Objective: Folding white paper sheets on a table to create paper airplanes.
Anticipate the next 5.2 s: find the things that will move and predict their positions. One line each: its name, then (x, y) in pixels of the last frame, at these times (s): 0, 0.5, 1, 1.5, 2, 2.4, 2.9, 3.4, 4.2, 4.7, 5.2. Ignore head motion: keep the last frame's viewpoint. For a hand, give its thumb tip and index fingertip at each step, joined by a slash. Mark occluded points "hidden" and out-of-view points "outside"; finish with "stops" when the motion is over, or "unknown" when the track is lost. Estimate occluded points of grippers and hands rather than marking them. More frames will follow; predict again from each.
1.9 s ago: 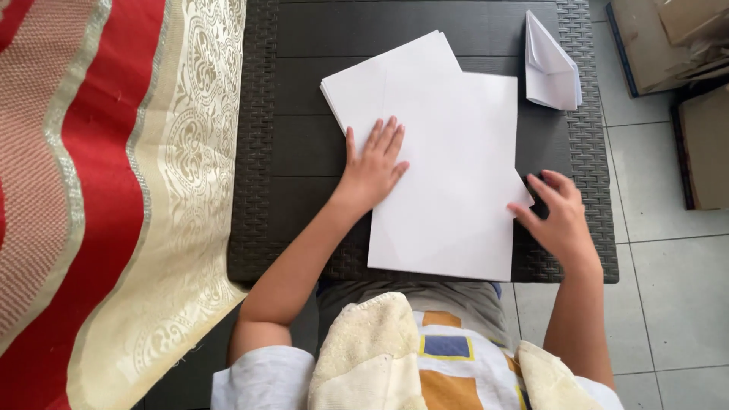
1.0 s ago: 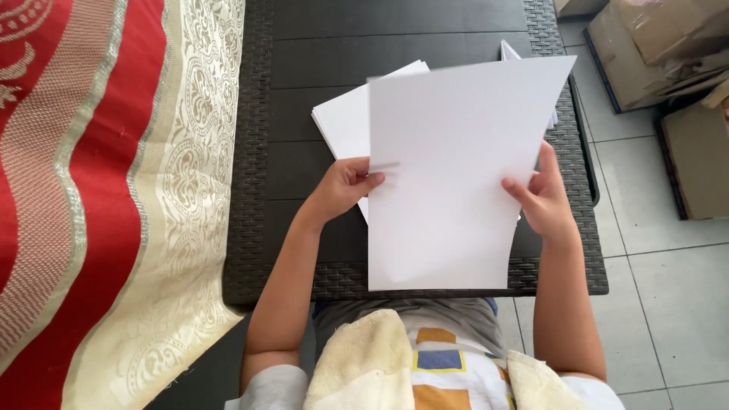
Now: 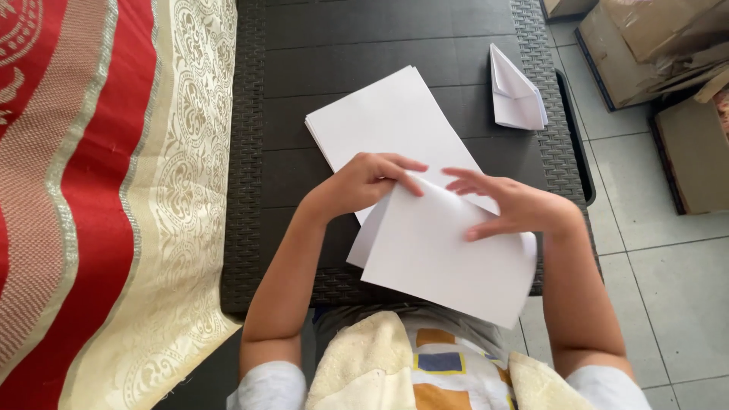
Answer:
white paper sheet: (450, 245) (482, 116) (485, 123) (485, 134) (482, 147) (483, 146) (475, 134) (502, 168) (436, 163) (428, 165) (426, 164)
left hand: (387, 181)/(423, 192) (413, 160)/(426, 104) (448, 143)/(436, 136) (427, 143)/(421, 93) (424, 154)/(413, 99) (422, 156)/(410, 108) (409, 152)/(397, 107) (436, 179)/(436, 136) (392, 117)/(384, 105) (379, 114)/(376, 114) (377, 109)/(382, 111)
right hand: (466, 246)/(446, 170) (508, 123)/(530, 92) (487, 157)/(525, 107) (500, 168)/(537, 117) (528, 167)/(540, 117) (552, 155)/(528, 134) (555, 156)/(516, 150) (534, 161)/(536, 140) (466, 140)/(524, 87) (386, 236)/(383, 192) (386, 231)/(384, 189)

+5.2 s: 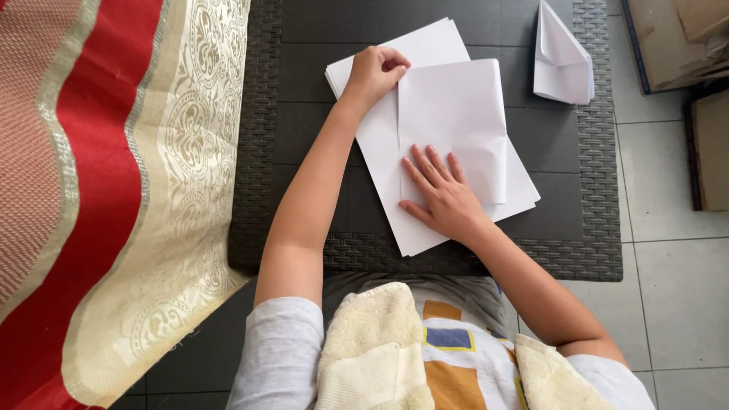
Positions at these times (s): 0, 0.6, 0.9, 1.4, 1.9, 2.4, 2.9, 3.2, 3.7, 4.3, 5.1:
white paper sheet: (452, 134) (454, 131) (455, 128) (457, 127) (458, 127) (458, 126) (458, 126) (458, 126) (459, 126) (451, 122) (431, 123)
left hand: (404, 68)/(410, 71) (404, 68)/(410, 70) (403, 66)/(409, 68) (405, 65)/(409, 67) (404, 74)/(408, 67) (408, 75)/(407, 63) (403, 75)/(408, 69) (399, 73)/(406, 71) (398, 75)/(407, 70) (389, 75)/(399, 69) (368, 84)/(376, 81)
right hand: (402, 203)/(404, 159) (403, 202)/(407, 161) (412, 199)/(406, 161) (407, 202)/(405, 160) (407, 202)/(405, 158) (408, 201)/(407, 159) (408, 200)/(407, 158) (408, 200)/(406, 159) (409, 202)/(408, 161) (404, 206)/(400, 166) (399, 210)/(397, 176)

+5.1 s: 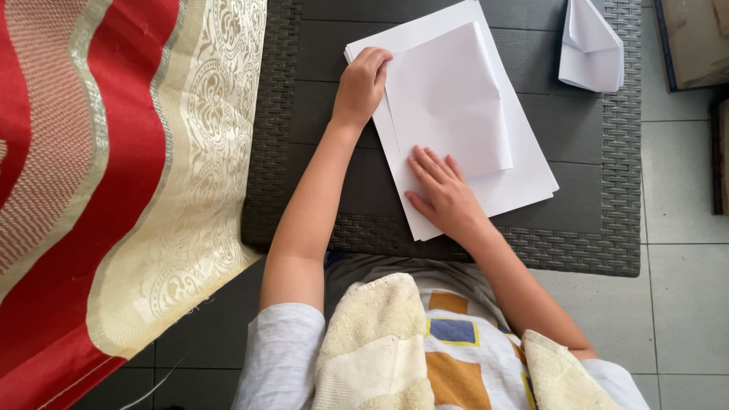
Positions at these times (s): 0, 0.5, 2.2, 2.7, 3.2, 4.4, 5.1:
white paper sheet: (447, 105) (449, 105) (464, 98) (444, 113) (451, 110) (448, 112) (456, 155)
left hand: (384, 63)/(392, 60) (384, 63)/(392, 59) (412, 154)/(397, 69) (415, 152)/(396, 69) (415, 153)/(395, 72) (415, 153)/(396, 71) (416, 240)/(429, 188)
right hand: (409, 192)/(409, 158) (423, 189)/(416, 166) (420, 50)/(417, 15) (459, 114)/(451, 76) (512, 182)/(506, 135) (485, 181)/(479, 134) (506, 223)/(502, 211)

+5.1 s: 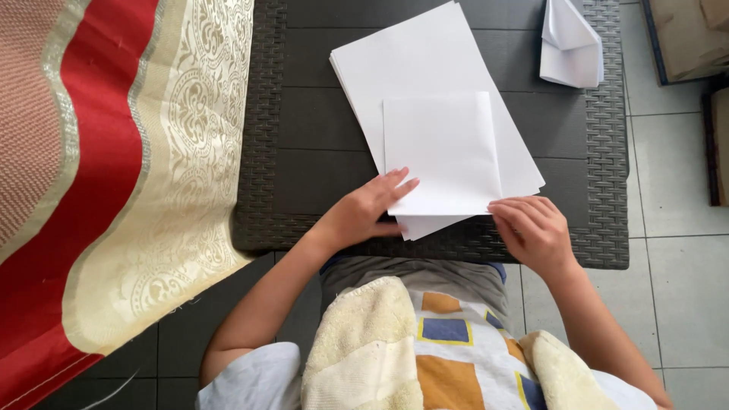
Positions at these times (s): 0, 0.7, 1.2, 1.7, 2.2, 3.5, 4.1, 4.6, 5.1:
white paper sheet: (441, 155) (435, 139) (435, 135) (434, 133) (432, 133) (433, 132) (442, 129) (435, 129) (430, 137)
left hand: (405, 240)/(415, 189) (390, 136)/(385, 140) (386, 134)/(383, 145) (385, 134)/(382, 144) (384, 134)/(381, 145) (386, 134)/(383, 114) (460, 131)/(469, 107) (442, 150)/(457, 117) (424, 158)/(437, 127)
right hand: (492, 220)/(488, 208) (485, 138)/(496, 139) (486, 120)/(494, 120) (485, 118)/(486, 96) (483, 118)/(479, 95) (483, 118)/(479, 94) (483, 117)/(483, 91) (414, 117)/(415, 82) (435, 118)/(427, 81)

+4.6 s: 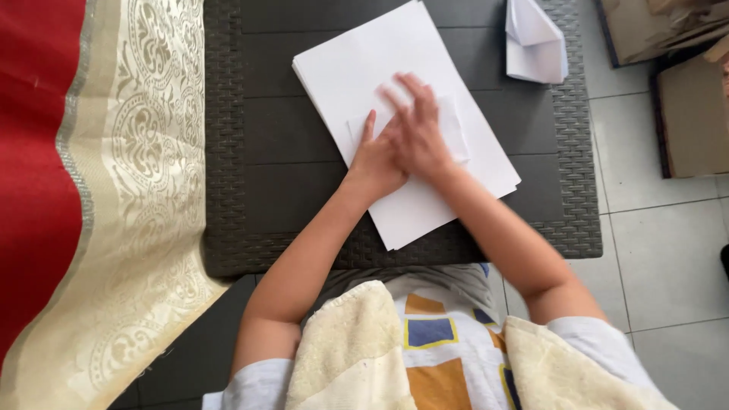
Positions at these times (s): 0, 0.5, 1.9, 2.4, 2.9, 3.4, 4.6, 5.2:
white paper sheet: (410, 137) (405, 145) (411, 141) (412, 206) (449, 219) (435, 183) (427, 118) (428, 133)
left hand: (418, 157)/(430, 122) (400, 166)/(411, 134) (426, 204)/(427, 149) (443, 264)/(453, 228) (455, 239)/(466, 226) (391, 134)/(387, 161) (402, 140)/(382, 84) (404, 139)/(384, 84)
right hand: (388, 128)/(386, 91) (409, 128)/(397, 89) (444, 219)/(454, 161) (467, 242)/(464, 233) (479, 232)/(483, 206) (490, 137)/(484, 140) (442, 59)/(448, 61) (405, 126)/(400, 120)

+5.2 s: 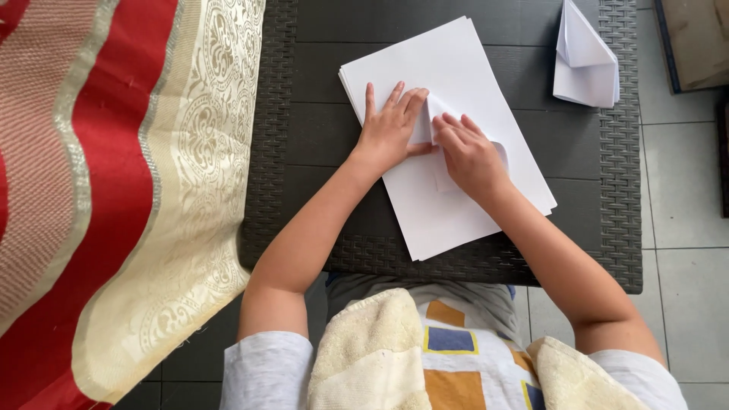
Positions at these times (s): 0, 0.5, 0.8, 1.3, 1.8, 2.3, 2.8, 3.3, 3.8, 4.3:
left hand: (440, 150)/(426, 94) (432, 149)/(426, 99) (421, 116)/(425, 98) (416, 94)/(418, 86) (409, 94)/(416, 79) (411, 93)/(417, 82) (410, 95)/(419, 83) (419, 95)/(419, 83) (417, 96)/(419, 83) (413, 97)/(418, 84)
right hand: (442, 137)/(438, 130) (446, 149)/(439, 151) (452, 152)/(437, 138) (452, 152)/(438, 137) (451, 153)/(437, 139) (446, 155)/(441, 157) stops

